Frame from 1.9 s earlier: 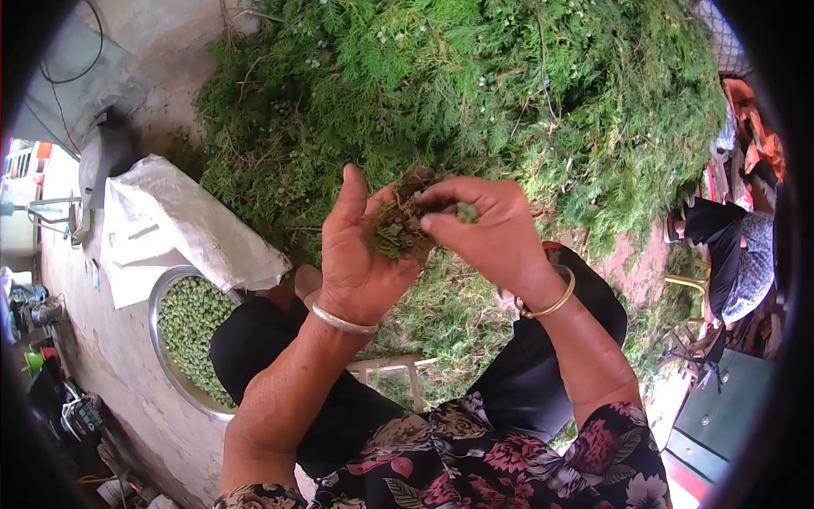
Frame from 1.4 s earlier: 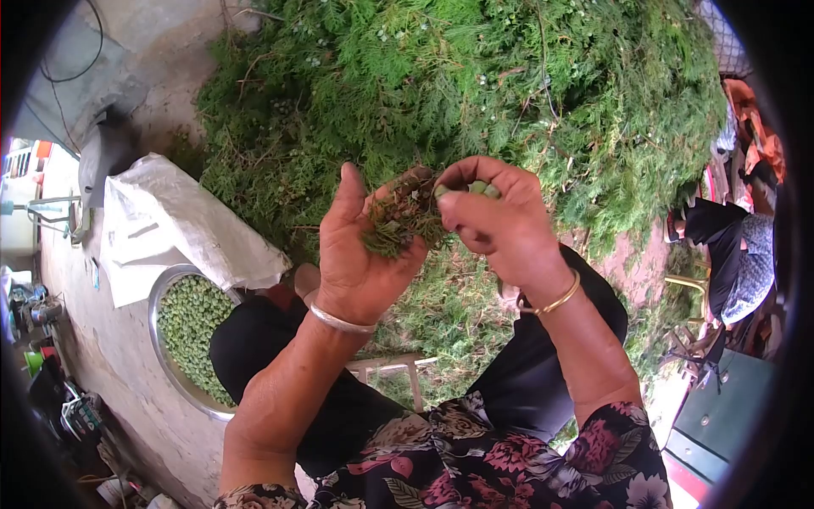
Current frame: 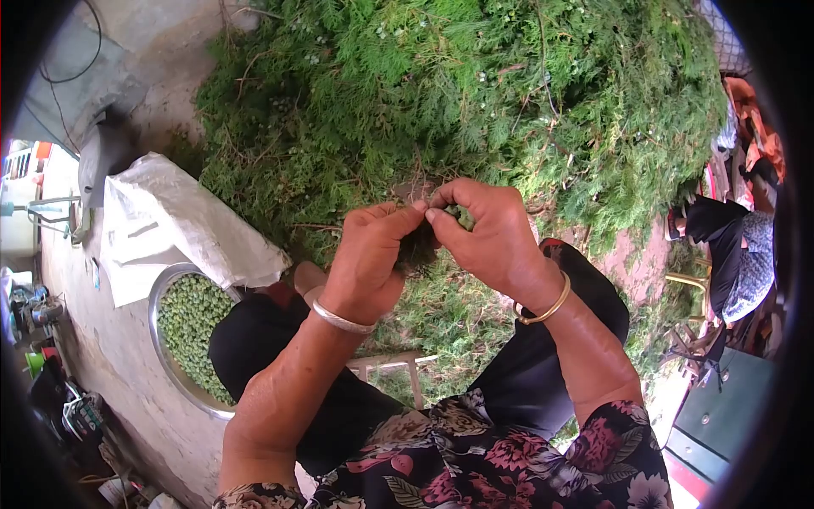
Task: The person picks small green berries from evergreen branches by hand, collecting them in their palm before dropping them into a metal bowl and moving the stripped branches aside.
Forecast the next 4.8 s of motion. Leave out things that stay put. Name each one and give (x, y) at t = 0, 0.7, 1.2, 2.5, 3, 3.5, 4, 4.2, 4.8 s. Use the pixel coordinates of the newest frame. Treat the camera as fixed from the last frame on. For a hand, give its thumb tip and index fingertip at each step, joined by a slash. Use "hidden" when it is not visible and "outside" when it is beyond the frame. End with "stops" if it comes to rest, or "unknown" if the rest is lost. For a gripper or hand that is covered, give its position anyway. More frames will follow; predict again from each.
clump of evergreen bits and twigs: (416, 242) (408, 221) (417, 222) hidden hidden hidden hidden hidden hidden
handful of green berries: (458, 214) (498, 202) (496, 221) (244, 404) hidden hidden hidden hidden hidden
left hand: (418, 204)/(426, 214) (352, 160)/(437, 173) (367, 165)/(442, 177) (212, 311)/(232, 324) (163, 386)/(143, 375) (313, 220)/(301, 208) (373, 221)/(360, 217) (368, 183)/(360, 192) (356, 157)/(356, 156)
right hand: (431, 216)/(438, 208) (479, 163)/(473, 171) (464, 180)/(458, 184) (216, 437)/(183, 402) (284, 358)/(289, 327) (489, 204)/(500, 186) (532, 209)/(534, 194) (525, 211)/(532, 199) (521, 216)/(529, 200)

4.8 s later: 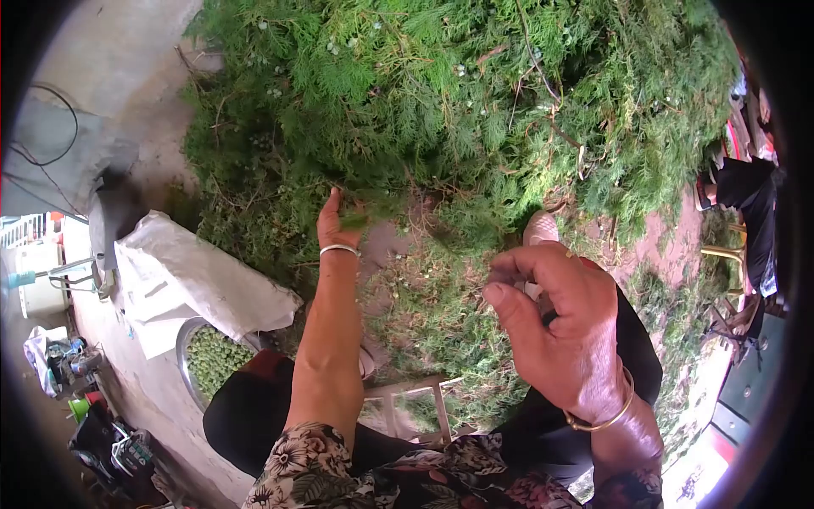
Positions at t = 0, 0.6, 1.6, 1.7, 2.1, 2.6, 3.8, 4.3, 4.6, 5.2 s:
evergreen branch with berries: (352, 204) (364, 199) (282, 317) (301, 374) (322, 404) (386, 488) (351, 294) (371, 308) (381, 306) (387, 300)
handful of green berries: hidden hidden hidden hidden hidden hidden hidden (257, 289) (334, 321) (315, 347)
left hand: (338, 191)/(341, 188) (333, 183)/(338, 182) (319, 391)/(320, 381) (353, 447)/(354, 437) (369, 472)/(372, 455) outside (305, 345)/(277, 323) (284, 295)/(288, 287) (368, 327)/(346, 309) (336, 318)/(330, 302)
right hand: (497, 292)/(508, 268) (491, 283)/(508, 277) (425, 329)/(414, 314) (408, 359)/(385, 338) (402, 370)/(351, 352) (398, 443)/(369, 443) (390, 296)/(403, 280) (386, 319)/(387, 307) (400, 316)/(401, 305) (397, 315)/(400, 309)

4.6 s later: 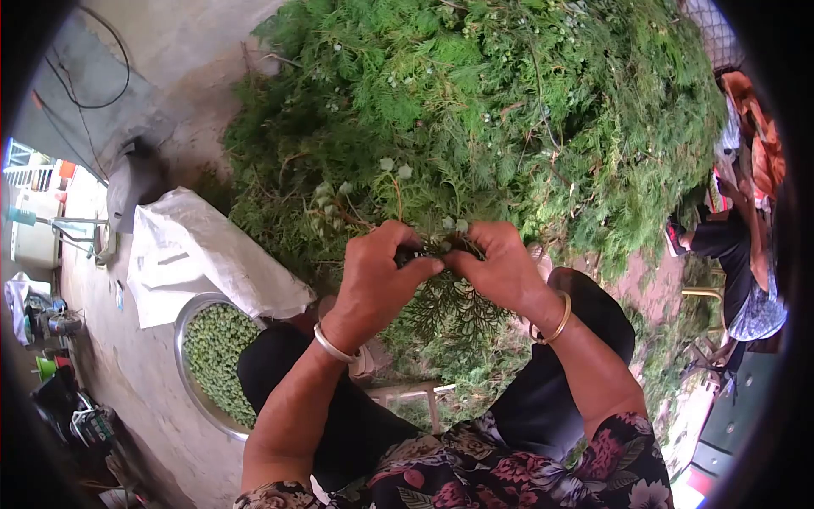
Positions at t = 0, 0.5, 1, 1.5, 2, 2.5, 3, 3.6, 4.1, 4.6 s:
evergreen branch with berries: (440, 247) (446, 243) (440, 248) (433, 242) (436, 245) (467, 207) (511, 215) (466, 226) (477, 219) (529, 202)
handful of green berries: (404, 256) (393, 267) (418, 251) (388, 258) (346, 236) (300, 211) (405, 269) (438, 277) (450, 291) (439, 293)
left hand: (429, 262)/(415, 247) (415, 244)/(412, 234) (444, 248)/(435, 240) (403, 227)/(410, 221) (428, 231)/(424, 232) (286, 192)/(307, 188) (410, 227)/(416, 242) (448, 234)/(450, 234) (460, 267)/(467, 274) (453, 258)/(456, 273)
right hand: (452, 255)/(452, 250) (452, 252)/(452, 251) (446, 254)/(447, 253) (441, 251)/(443, 254) (446, 257)/(441, 249) (481, 218)/(477, 226) (529, 194)/(522, 206) (473, 204)/(467, 227) (481, 199)/(475, 217) (562, 190)/(520, 181)

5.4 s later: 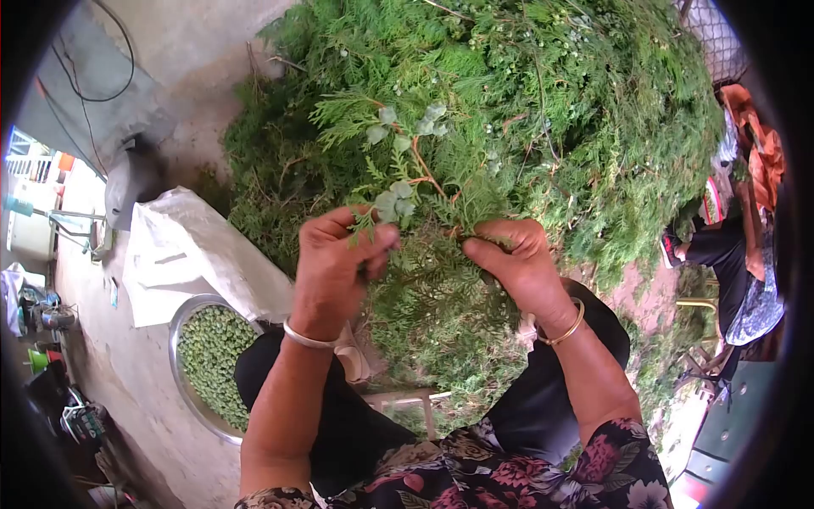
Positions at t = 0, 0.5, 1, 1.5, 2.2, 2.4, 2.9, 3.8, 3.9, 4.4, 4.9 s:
evergreen branch with berries: (448, 229) (438, 230) (468, 212) (457, 227) (484, 192) (477, 189) (480, 192) (473, 206) (468, 203) (459, 210) (494, 194)
handful of green berries: (364, 268) (387, 276) (409, 283) (417, 288) (406, 287) (383, 270) hidden hidden hidden hidden hidden
left hand: (384, 225)/(388, 219) (436, 246)/(434, 243) (412, 246)/(435, 254) (429, 252)/(430, 259) (404, 250)/(427, 265) (369, 245)/(392, 250) (194, 355)/(175, 329) (411, 225)/(419, 241) (411, 221)/(418, 236) (440, 251)/(434, 253) (405, 290)/(405, 294)
right hand: (466, 248)/(473, 252) (442, 268)/(437, 249) (477, 226)/(490, 234) (476, 233)/(493, 239) (487, 207)/(496, 217) (488, 210)/(497, 216) (495, 210)/(523, 226) (490, 220)/(511, 228) (490, 222)/(510, 228) (487, 226)/(503, 228) (514, 208)/(528, 213)

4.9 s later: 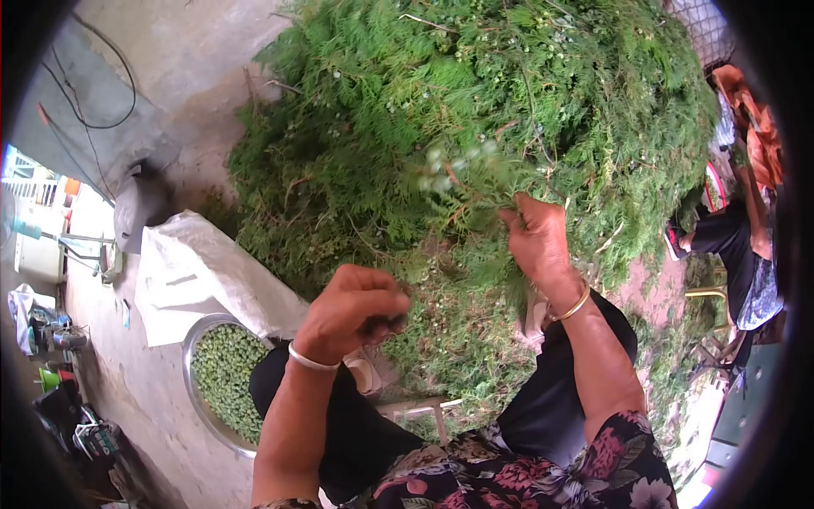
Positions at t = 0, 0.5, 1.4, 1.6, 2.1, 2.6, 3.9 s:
evergreen branch with berries: (483, 204) (461, 224) (456, 241) (467, 243) (496, 183) (466, 210) (460, 232)
handful of green berries: (379, 326) (391, 260) (420, 277) (422, 314) (372, 320) hidden hidden
left hand: (400, 299)/(401, 304) (381, 219)/(406, 237) (421, 251)/(427, 257) (432, 283)/(438, 291) (372, 290)/(381, 296) (207, 376)/(190, 355) (268, 202)/(293, 201)
right hand: (504, 216)/(518, 219) (495, 237)/(514, 238) (501, 257)/(486, 237) (511, 247)/(494, 227) (524, 205)/(530, 208) (497, 228)/(519, 232) (505, 255)/(492, 234)

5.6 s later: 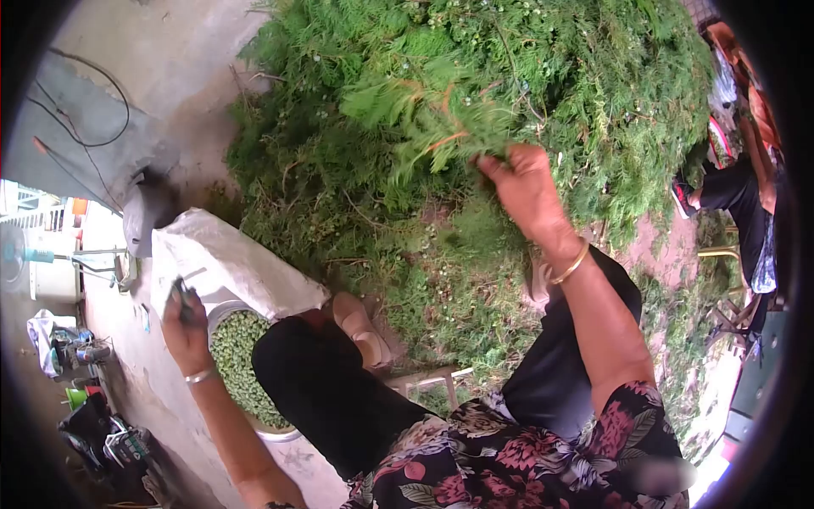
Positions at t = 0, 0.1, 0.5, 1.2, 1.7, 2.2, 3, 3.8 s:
evergreen branch with berries: (460, 140) (480, 128) (486, 142) (299, 220) hidden hidden hidden hidden
slender evergreen sprig with berries: hidden hidden hidden hidden hidden hidden (453, 207) (424, 209)
left hand: (176, 299)/(180, 282) (207, 343)/(196, 325) (265, 299)/(256, 284) (281, 237)/(285, 247) (717, 391)/(750, 349) (392, 235)/(397, 215) (435, 234)/(437, 220) (444, 226)/(445, 233)
right hand: (480, 168)/(481, 170) (491, 150)/(496, 153) (515, 130)/(509, 125) (505, 255)/(500, 249) (503, 271)/(499, 261) (512, 270)/(505, 253) (487, 254)/(486, 238) (433, 213)/(434, 211)

